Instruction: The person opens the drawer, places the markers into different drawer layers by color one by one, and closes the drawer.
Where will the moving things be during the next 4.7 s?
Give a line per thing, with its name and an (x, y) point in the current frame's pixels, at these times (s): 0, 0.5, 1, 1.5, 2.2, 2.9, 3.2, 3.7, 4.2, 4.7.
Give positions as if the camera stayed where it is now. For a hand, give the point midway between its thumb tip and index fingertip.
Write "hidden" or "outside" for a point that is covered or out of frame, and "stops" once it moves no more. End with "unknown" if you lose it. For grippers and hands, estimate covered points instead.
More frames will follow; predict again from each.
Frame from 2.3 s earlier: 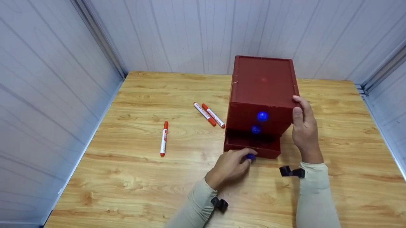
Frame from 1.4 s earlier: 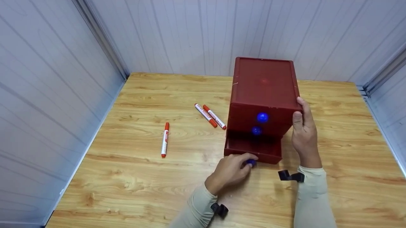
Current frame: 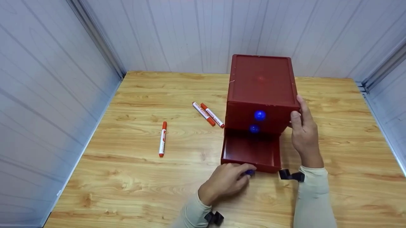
left hand: (250, 171) (252, 175) (253, 178) (253, 183) (247, 171) (217, 137) (214, 129) (213, 123) (216, 125) (216, 126)
right hand: (295, 103) (294, 104) (294, 104) (294, 104) (294, 104) (295, 104) (294, 103) (284, 108) stops

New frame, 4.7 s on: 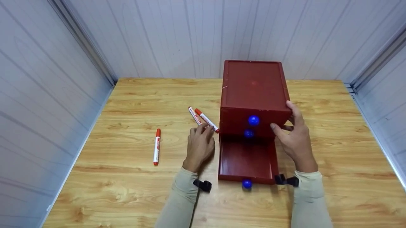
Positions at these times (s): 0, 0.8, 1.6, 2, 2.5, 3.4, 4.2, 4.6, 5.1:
white marker with red cap: (207, 120) (205, 121) (198, 123) (199, 125) (201, 127) (203, 128) (203, 121) (205, 119) (205, 117)
white marker with red cap: (197, 119) (197, 121) (193, 124) (195, 126) (196, 128) (195, 129) (199, 128) stops
left hand: (211, 131) (215, 135) (199, 135) (194, 135) (193, 138) (194, 137) (196, 130) stops

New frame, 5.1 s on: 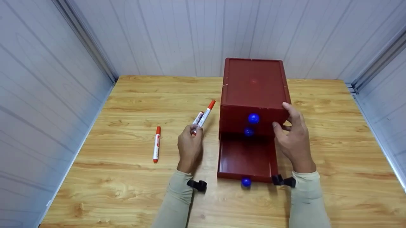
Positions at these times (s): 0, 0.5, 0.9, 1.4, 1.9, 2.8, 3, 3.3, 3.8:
white marker with red cap: (206, 115) (206, 113) (200, 112) (195, 115) (191, 117) (218, 129) (221, 130) (227, 131) (240, 135)
left hand: (197, 127) (198, 125) (194, 123) (197, 124) (196, 124) (219, 140) (222, 140) (225, 141) (232, 146)

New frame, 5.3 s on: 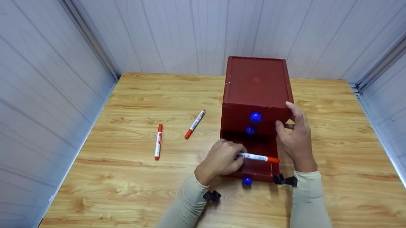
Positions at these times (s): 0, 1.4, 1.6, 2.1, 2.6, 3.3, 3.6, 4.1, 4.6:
white marker with red cap: (258, 158) (252, 169) (252, 169) hidden hidden hidden hidden hidden hidden
left hand: (241, 154) (241, 163) (241, 163) (243, 158) (237, 147) (220, 136) (215, 135) (206, 132) (199, 130)

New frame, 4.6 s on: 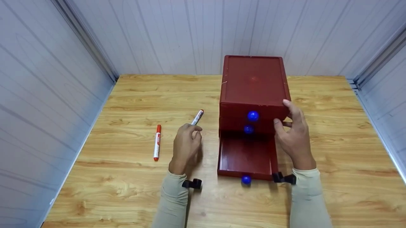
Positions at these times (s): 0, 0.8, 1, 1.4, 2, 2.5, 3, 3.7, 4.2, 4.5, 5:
left hand: (198, 130) (194, 130) (192, 130) (190, 129) (191, 131) (191, 132) (190, 135) (189, 135) (188, 133) (186, 133) (187, 137)

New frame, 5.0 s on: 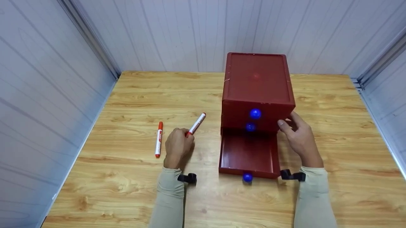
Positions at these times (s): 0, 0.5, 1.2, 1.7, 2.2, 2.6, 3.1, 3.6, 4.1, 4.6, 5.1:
white marker with red cap: (196, 125) (200, 126) (197, 121) (191, 118) (190, 118) (192, 120) (195, 120) (200, 121) (205, 126) (210, 132) (218, 136)
left hand: (189, 135) (189, 135) (192, 132) (189, 124) (193, 126) (194, 126) (197, 125) (201, 128) (206, 133) (210, 139) (216, 144)

